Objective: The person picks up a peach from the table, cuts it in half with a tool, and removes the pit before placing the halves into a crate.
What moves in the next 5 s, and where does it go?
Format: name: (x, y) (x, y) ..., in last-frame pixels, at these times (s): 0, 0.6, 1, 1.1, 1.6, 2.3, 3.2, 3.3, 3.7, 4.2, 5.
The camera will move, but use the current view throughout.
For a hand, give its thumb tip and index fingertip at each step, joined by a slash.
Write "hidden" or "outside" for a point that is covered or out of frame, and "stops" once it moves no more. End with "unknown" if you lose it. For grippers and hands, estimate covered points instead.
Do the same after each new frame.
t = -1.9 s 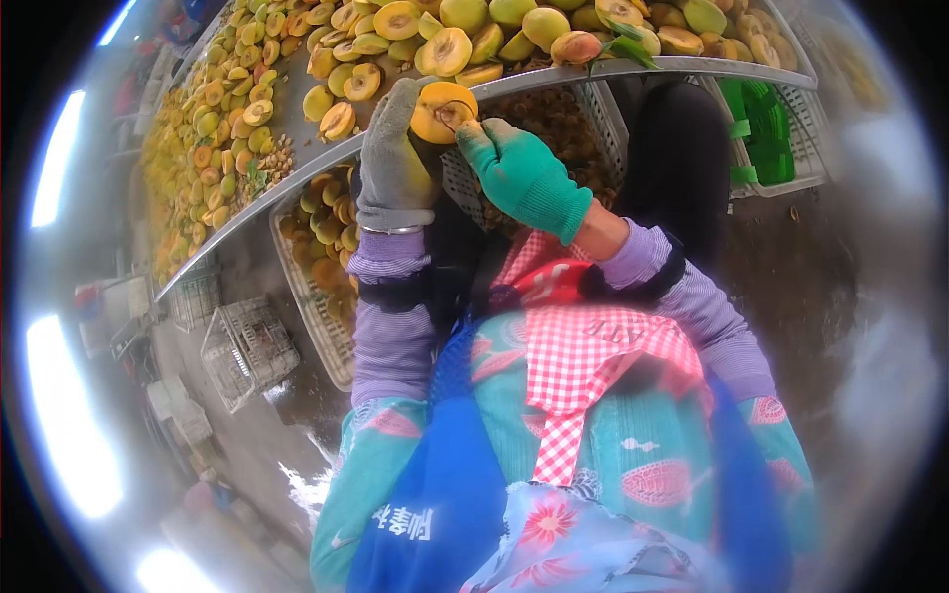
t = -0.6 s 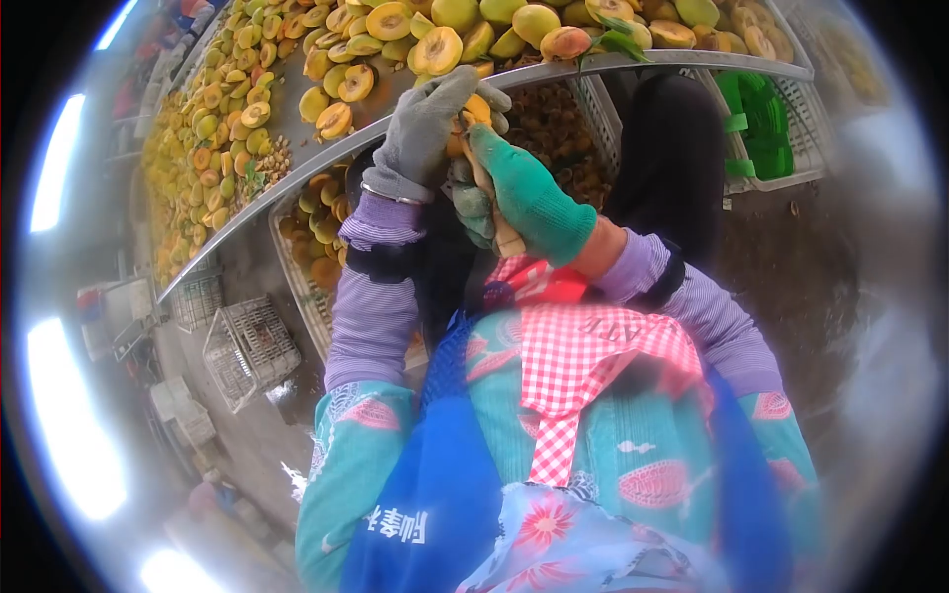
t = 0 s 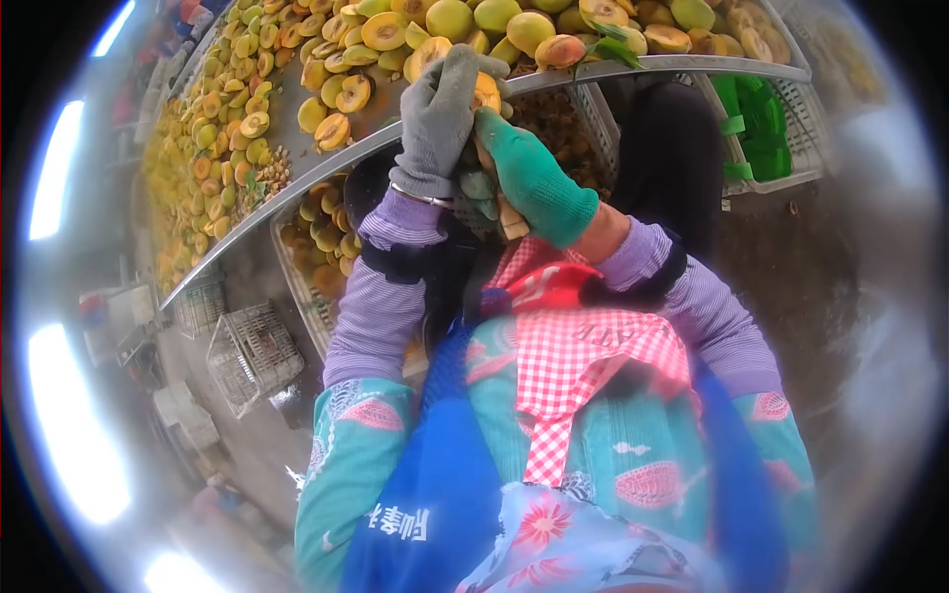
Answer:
wooden-handled pitting tool: (495, 181) (493, 147) (479, 147) (455, 152) (479, 183) (413, 126) (470, 182) (462, 187) (474, 187) (442, 208) (389, 222)
yellow peach half: (483, 96) (480, 82) (452, 83) (426, 88) hidden hidden hidden hidden hidden hidden hidden
yellow peach half: (332, 130) (332, 130) (332, 130) (332, 130) (332, 117) (403, 115) (439, 111) (438, 109) (469, 108) (429, 131) (354, 163)
left hand: (484, 56)/(510, 88) (443, 44)/(494, 59) (415, 42)/(480, 61) (378, 61)/(441, 65) (343, 112)/(323, 105) (366, 93)/(404, 81) (411, 66)/(450, 85) (413, 61)/(459, 85) (443, 58)/(491, 88) (392, 83)/(458, 107) (315, 133)/(363, 131)
right hand: (483, 108)/(462, 150) (480, 90)/(473, 126) (448, 92)/(443, 132) (429, 102)/(426, 152) (453, 149)/(460, 179) (415, 138)/(424, 146) (442, 131)/(441, 175) (440, 130)/(437, 177) (459, 123)/(443, 170) (431, 147)/(425, 208) (362, 186)/(371, 236)

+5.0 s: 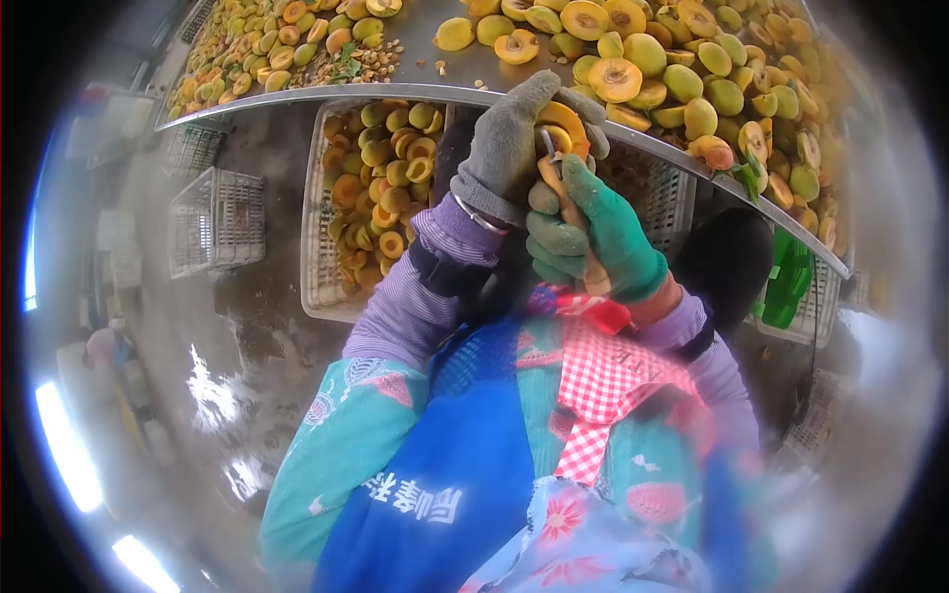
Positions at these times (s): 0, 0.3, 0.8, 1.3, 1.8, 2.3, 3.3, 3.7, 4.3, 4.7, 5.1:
wooden-handled pitting tool: (571, 211) (616, 210) (608, 187) (595, 130) (619, 208) (653, 229) (645, 191) (607, 113) (625, 137) (627, 144) (636, 210)
yellow peach half: (562, 132) (444, 146) hidden hidden hidden hidden hidden hidden hidden hidden hidden
yellow peach half: (516, 46) (516, 46) (525, 50) (602, 120) (622, 130) (667, 146) hidden hidden hidden hidden hidden
yellow-green peach half: (454, 34) (454, 34) (454, 34) (454, 34) (454, 34) (454, 34) (469, 32) (585, 107) (614, 125) (622, 129) (628, 129)
left hand: (546, 76)/(591, 114) (453, 126)/(453, 119) (539, 52)/(524, 33) (599, 79)/(617, 98) (628, 82)/(643, 126) (684, 94)/(687, 142) (489, 25)/(476, 16) (607, 99)/(617, 73) (627, 83)/(648, 97) (638, 78)/(655, 110) (672, 95)/(666, 131)
right hand: (566, 162)/(542, 210) (615, 166)/(600, 202) (610, 138)/(590, 165) (595, 143)/(584, 163) (627, 148)/(600, 181) (668, 166)/(649, 202) (646, 146)/(621, 170) (614, 130)/(607, 146) (625, 154)/(609, 165) (627, 163)/(602, 169) (650, 152)/(619, 185)

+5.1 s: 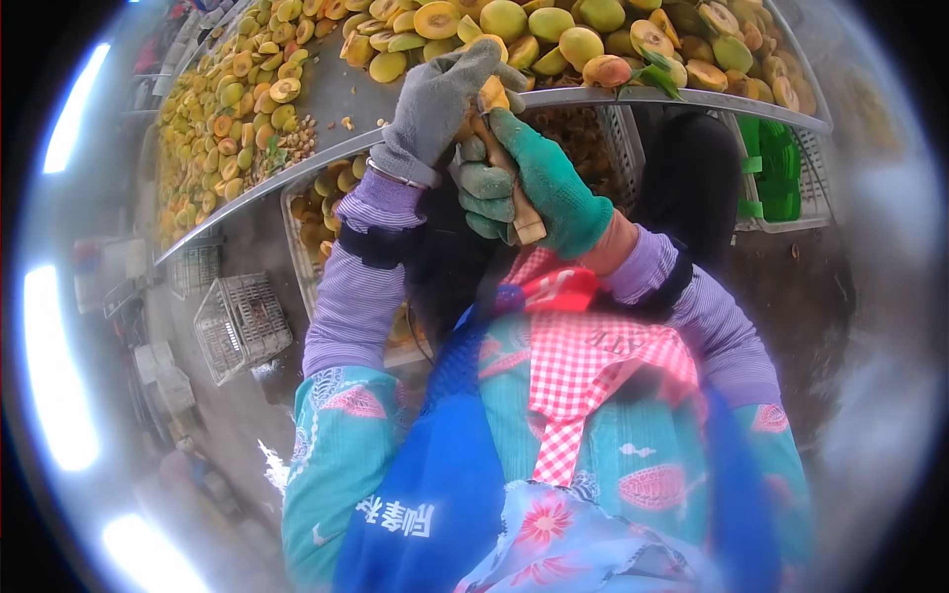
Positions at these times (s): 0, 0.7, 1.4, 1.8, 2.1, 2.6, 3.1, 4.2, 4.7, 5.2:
wooden-handled pitting tool: (504, 170) (509, 171) (546, 185) (490, 73) (509, 79) (501, 87) (531, 202) (535, 170) (560, 208) (533, 157)
large yellow peach half: (486, 46) (486, 46) (485, 53) (484, 61) (504, 67) (507, 77) (531, 93) (533, 92) hidden hidden
yellow-green peach half: (387, 65) (387, 65) (387, 65) (387, 65) (387, 65) (387, 65) (387, 65) (387, 65) (387, 65) (429, 52)
left hand: (488, 46)/(514, 79) (503, 46)/(535, 101) (468, 59)/(440, 50) (468, 42)/(475, 41) (487, 45)/(506, 34) (502, 53)/(503, 44) (529, 47)/(544, 66) (514, 30)/(555, 68) (355, 116)/(347, 129) (443, 38)/(433, 23)
right hand: (491, 110)/(472, 158) (495, 113)/(485, 147) (541, 139)/(528, 172) (492, 87)/(506, 100) (511, 94)/(516, 112) (505, 99)/(509, 119) (522, 108)/(509, 158) (526, 104)/(513, 145) (540, 163)/(537, 190) (517, 118)/(525, 135)

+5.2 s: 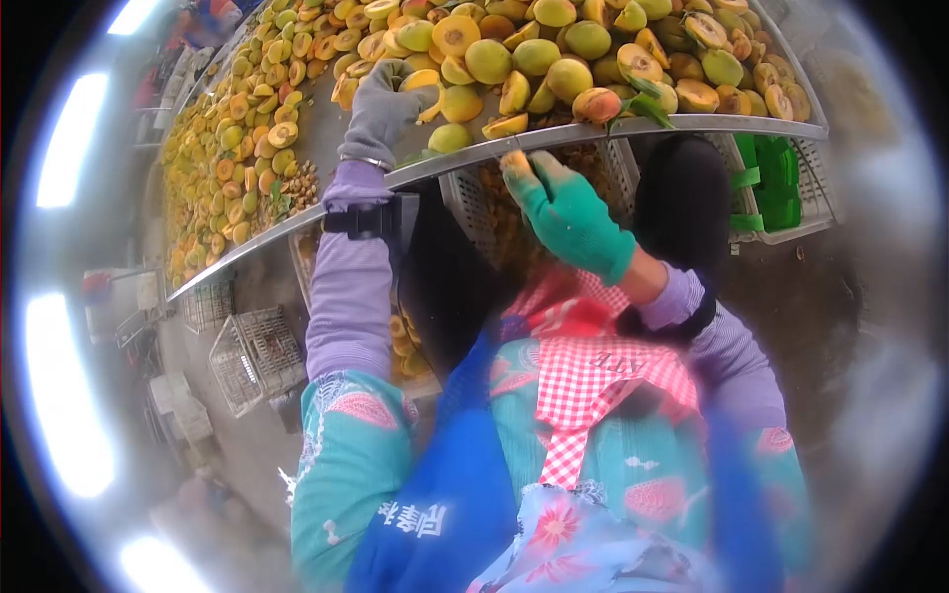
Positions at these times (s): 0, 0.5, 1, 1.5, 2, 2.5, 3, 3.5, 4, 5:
wooden-handled pitting tool: (526, 208) (483, 148) (511, 260) (517, 267) (536, 241) (536, 231) (518, 230) (520, 241) (562, 193) (499, 150)
yellow-green peach half: (420, 95) (482, 144) (499, 150) (510, 148) (518, 145) (531, 143) (480, 144) (382, 206) hidden hidden
orange peach half: (461, 104) (461, 104) (461, 104) (461, 104) (461, 104) (461, 104) (461, 104) (461, 104) (460, 103) (489, 156)
left hand: (430, 85)/(419, 68) (451, 107)/(482, 101) (467, 112)/(507, 121) (474, 113)/(510, 112) (497, 107)/(520, 111) (499, 101)/(543, 110) (436, 109)/(493, 116) (361, 176)/(383, 173) (457, 84)/(437, 84) (485, 123)/(500, 117)
right hand: (508, 171)/(517, 183) (490, 165)/(495, 177) (492, 182)/(481, 211) (509, 185)/(491, 194) (520, 173)/(502, 218) (532, 164)/(513, 213) (497, 166)/(488, 214) (506, 186)/(507, 239) (553, 138)/(539, 172) (505, 162)/(506, 181)

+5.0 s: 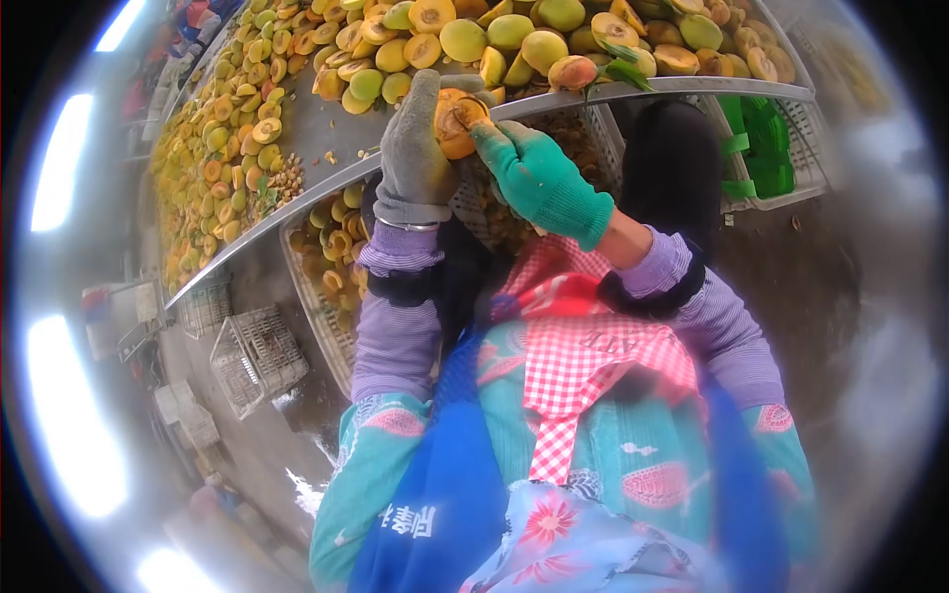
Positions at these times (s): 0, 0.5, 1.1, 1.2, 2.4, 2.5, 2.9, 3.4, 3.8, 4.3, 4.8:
wooden-handled pitting tool: (472, 119) (474, 128) (498, 235) (504, 225) (493, 132) (496, 130) (492, 133) (509, 196) (519, 192) (524, 188) (508, 186)
orange peach half: (458, 122) (470, 121) (474, 138) (491, 121) (482, 127) (486, 127) (489, 121) (493, 116) (491, 113) (513, 110) (476, 108)
left hand: (453, 90)/(470, 85) (437, 77)/(478, 89) (486, 77)/(505, 110) (473, 73)/(502, 101) (484, 109)/(484, 92) (474, 104)/(488, 92) (466, 98)/(490, 92) (467, 72)/(509, 94) (463, 74)/(509, 95) (512, 64)/(543, 105) (431, 69)/(493, 83)
right hand: (477, 129)/(481, 151) (471, 144)/(468, 160) (478, 145)/(471, 187) (476, 142)/(469, 191) (499, 146)/(506, 161) (501, 144)/(502, 158) (486, 155)/(486, 163) (495, 135)/(484, 183) (504, 131)/(492, 178) (510, 125)/(493, 170) (489, 130)/(483, 173)

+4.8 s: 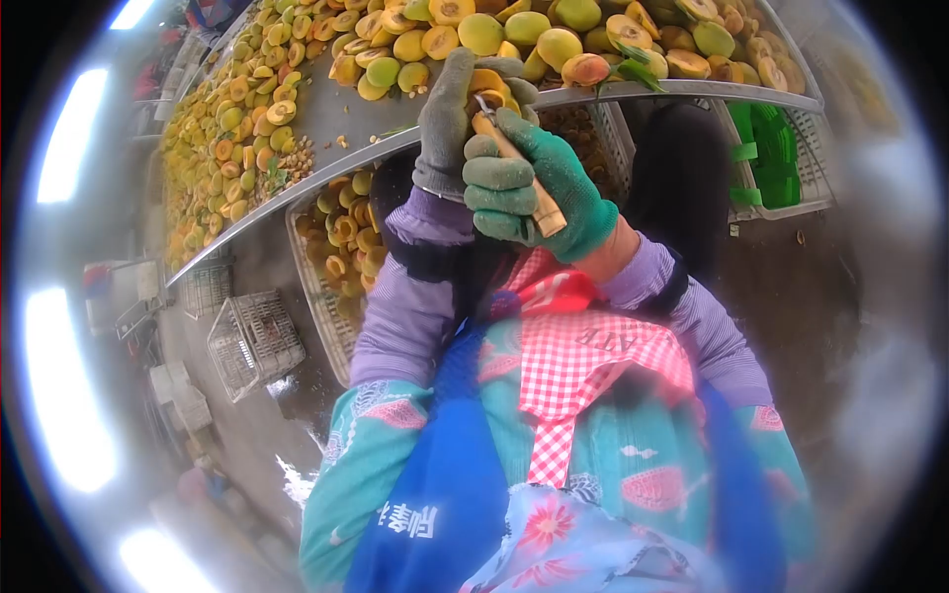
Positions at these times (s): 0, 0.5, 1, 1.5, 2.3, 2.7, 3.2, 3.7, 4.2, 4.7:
wooden-handled pitting tool: (517, 168) (536, 177) (473, 94) (472, 107) (504, 183) (510, 175) (534, 207) (498, 150) (471, 104) (473, 117)
green peach half: hidden (466, 89) (453, 80) (475, 92) (495, 102) (504, 96) hidden hidden hidden hidden
small orange peach half: (414, 77) (414, 77) (414, 77) (414, 77) (414, 77) (414, 77) (414, 77) (414, 80) (456, 108) (473, 108)
left hand: (449, 54)/(509, 71) (457, 85)/(428, 88) (413, 61)/(454, 50) (449, 59)/(476, 57) (486, 54)/(518, 82) (488, 43)/(526, 77) (338, 147)/(339, 155) (396, 71)/(414, 61) (434, 80)/(467, 69) (451, 75)/(488, 87)
right hand: (502, 113)/(494, 153) (532, 132)/(516, 163) (475, 101)/(479, 122) (477, 116)/(481, 138) (491, 118)/(480, 166) (495, 110)/(480, 154) (519, 156)/(508, 191) (493, 102)/(489, 138) (474, 114)/(475, 143) (479, 125)/(473, 158)

